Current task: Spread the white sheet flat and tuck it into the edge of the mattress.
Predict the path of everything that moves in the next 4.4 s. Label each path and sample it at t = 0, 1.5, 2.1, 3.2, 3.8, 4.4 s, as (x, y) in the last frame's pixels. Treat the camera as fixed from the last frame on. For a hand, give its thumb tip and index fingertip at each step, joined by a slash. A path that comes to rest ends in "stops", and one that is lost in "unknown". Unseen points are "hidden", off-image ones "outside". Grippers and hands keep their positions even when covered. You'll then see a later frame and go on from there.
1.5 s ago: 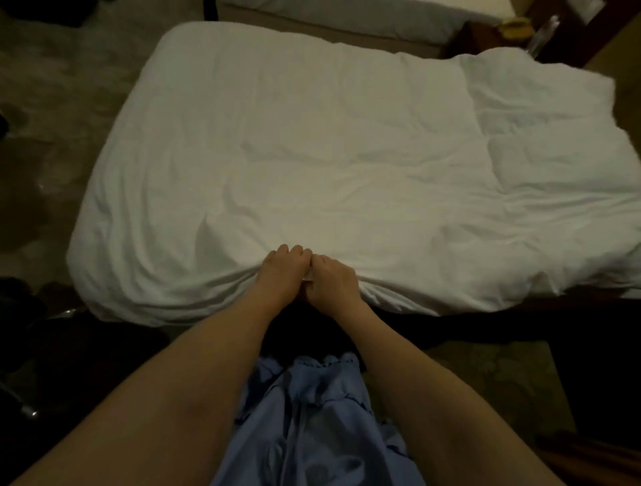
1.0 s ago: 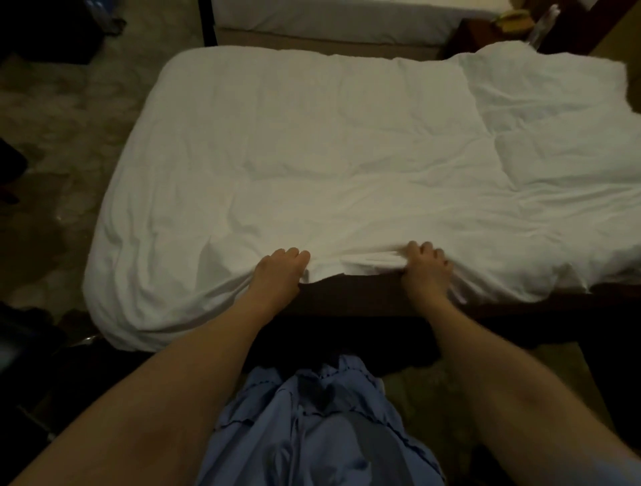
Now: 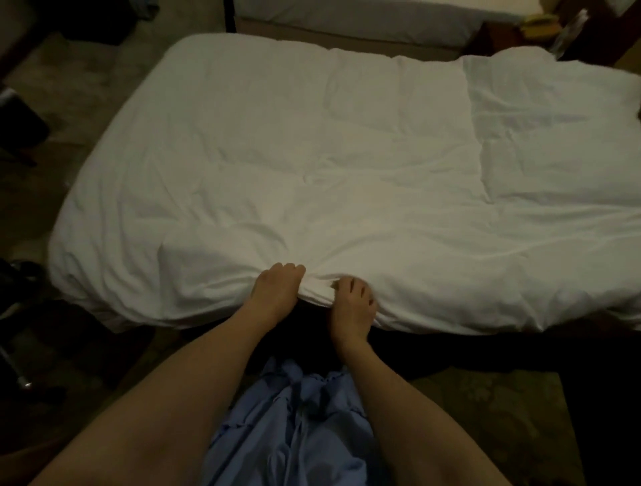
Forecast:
white duvet in a sheet cover: (346, 170) (344, 175) (407, 181) (416, 180) (502, 194) (553, 191)
left hand: (294, 279)/(297, 273) (360, 313)/(362, 304) (406, 311)/(412, 276) (440, 302)/(444, 290) (557, 314)/(559, 301) (565, 310)/(581, 286)
right hand: (335, 316)/(341, 302) (373, 323)/(384, 306) (453, 308)/(451, 298) (572, 335)/(569, 327) (607, 346)/(608, 325) outside

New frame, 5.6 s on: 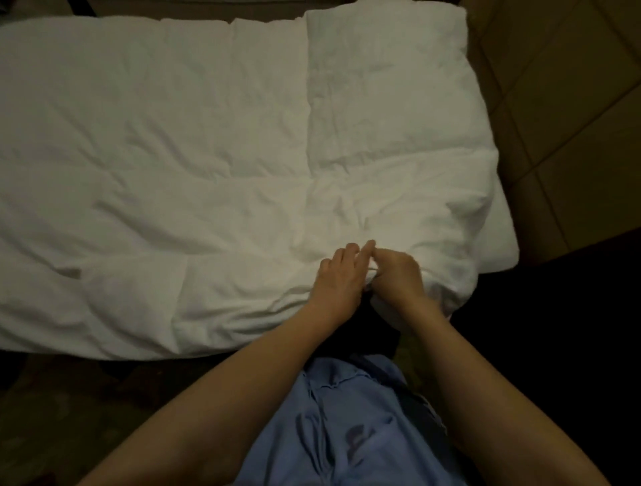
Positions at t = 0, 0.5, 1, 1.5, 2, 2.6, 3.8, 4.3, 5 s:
white duvet in a sheet cover: (180, 160) (261, 158) (292, 163) (313, 159) (333, 161) (373, 157) (363, 190) (221, 166) (221, 166)
left hand: (350, 281)/(364, 237) (378, 272)/(377, 258) (432, 274)/(432, 248) (438, 273)/(432, 262) (481, 279)/(481, 254) (494, 250)/(494, 226) (511, 395)/(499, 358) (467, 292)/(456, 275) (271, 288)/(258, 278)
right hand: (368, 271)/(366, 256) (408, 282)/(420, 264) (446, 275)/(449, 264) (457, 287)/(471, 259) (493, 292)/(495, 270) (573, 219)/(575, 221) (585, 403)/(572, 383) (518, 295)/(502, 258) (345, 266)/(322, 252)

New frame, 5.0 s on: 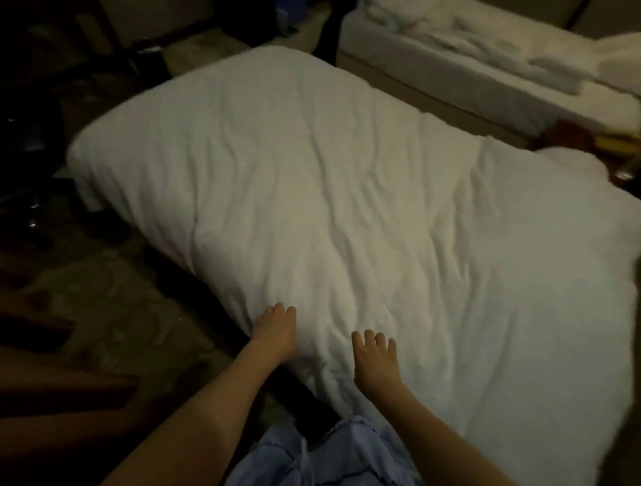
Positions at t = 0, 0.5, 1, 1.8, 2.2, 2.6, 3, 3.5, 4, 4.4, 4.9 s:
left hand: (293, 330)/(291, 313) (149, 263)/(152, 251) (56, 194)/(55, 187) (48, 94)/(59, 95) (84, 59)/(95, 63) (132, 60)/(140, 64) (166, 26)/(173, 29) outside (296, 2)/(299, 4) (314, 2)/(318, 7) (324, 17)/(324, 24)
right hand: (367, 362)/(357, 332) (227, 266)/(218, 251) (114, 191)/(109, 179) (75, 119)/(86, 115) (100, 83)/(112, 81) (129, 72)/(143, 73) (162, 37)/(171, 40) (233, 9)/(243, 13) (282, 7)/(289, 13) (295, 0)/(300, 6) (304, 10)/(304, 15)

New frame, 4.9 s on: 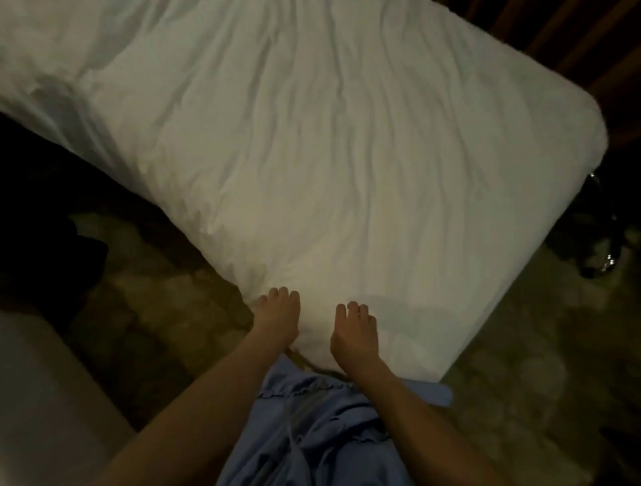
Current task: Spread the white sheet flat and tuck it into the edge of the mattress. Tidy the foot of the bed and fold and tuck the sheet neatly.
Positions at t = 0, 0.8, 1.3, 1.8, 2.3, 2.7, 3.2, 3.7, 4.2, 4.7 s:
white duvet in a sheet cover: (301, 130) (301, 130) (336, 194) (324, 141) (335, 105) (363, 114) (352, 119) (356, 160) (363, 158) (358, 124)
left hand: (288, 315)/(292, 297) (267, 315)/(286, 288) (274, 292)/(283, 283) (309, 251)/(308, 243) (393, 109)/(397, 105) (381, 151)/(385, 149) (368, 213)/(366, 210) (344, 234)/(349, 227) (335, 234)/(341, 229) (344, 213)/(358, 209)
right hand: (342, 357)/(344, 330) (269, 329)/(299, 306) (321, 324)/(320, 318) (344, 307)/(349, 290) (439, 153)/(441, 144) (409, 184)/(410, 180) (360, 234)/(375, 225) (336, 279)/(379, 273) (355, 295)/(364, 294) (413, 297)/(430, 283)

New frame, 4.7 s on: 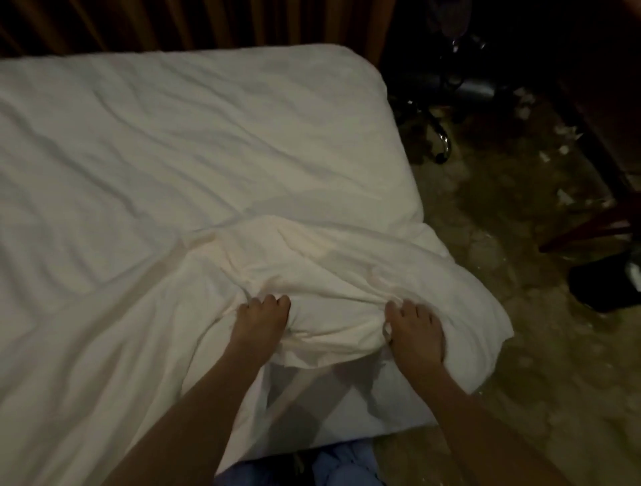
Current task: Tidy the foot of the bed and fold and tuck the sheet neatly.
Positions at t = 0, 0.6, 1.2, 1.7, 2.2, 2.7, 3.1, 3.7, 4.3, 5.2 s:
white duvet in a sheet cover: (180, 220) (73, 174) (1, 280) outside outside outside (148, 202) (223, 137) (267, 131) (278, 116)
left hand: (258, 343)/(268, 328) (238, 148)/(246, 132) (245, 252)/(253, 219) outside outside outside (283, 232)/(294, 219) (271, 185)/(278, 169) (347, 178)/(342, 166) (329, 139)/(343, 121)
right hand: (395, 347)/(396, 321) (458, 194)/(461, 169) (531, 252)/(529, 208) outside outside outside (506, 263)/(503, 221) (423, 172)/(414, 152) (373, 178)/(374, 152) (447, 135)/(450, 107)

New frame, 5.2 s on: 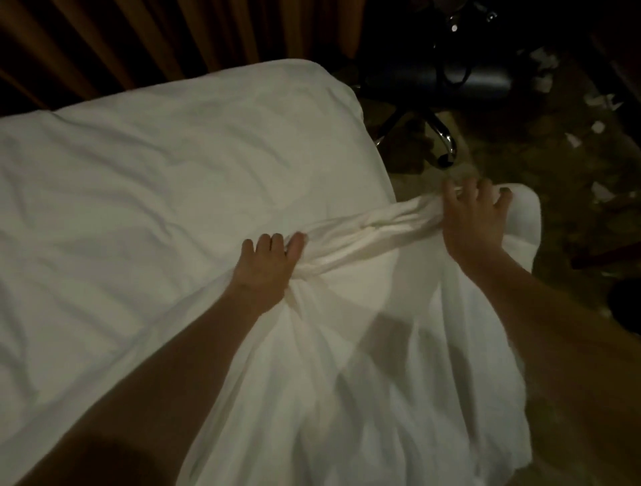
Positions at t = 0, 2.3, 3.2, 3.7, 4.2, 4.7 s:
white duvet in a sheet cover: (180, 261) (317, 380) (316, 370) (380, 402) (442, 424) (396, 372)
left hand: (271, 268)/(290, 233) outside/(440, 478) (488, 467)/(459, 462) outside outside (516, 485)/outside
right hand: (451, 228)/(453, 187) (468, 482)/(474, 452) (475, 399)/(462, 404) (501, 420)/(486, 428) (560, 422)/(559, 438) (497, 338)/(472, 351)

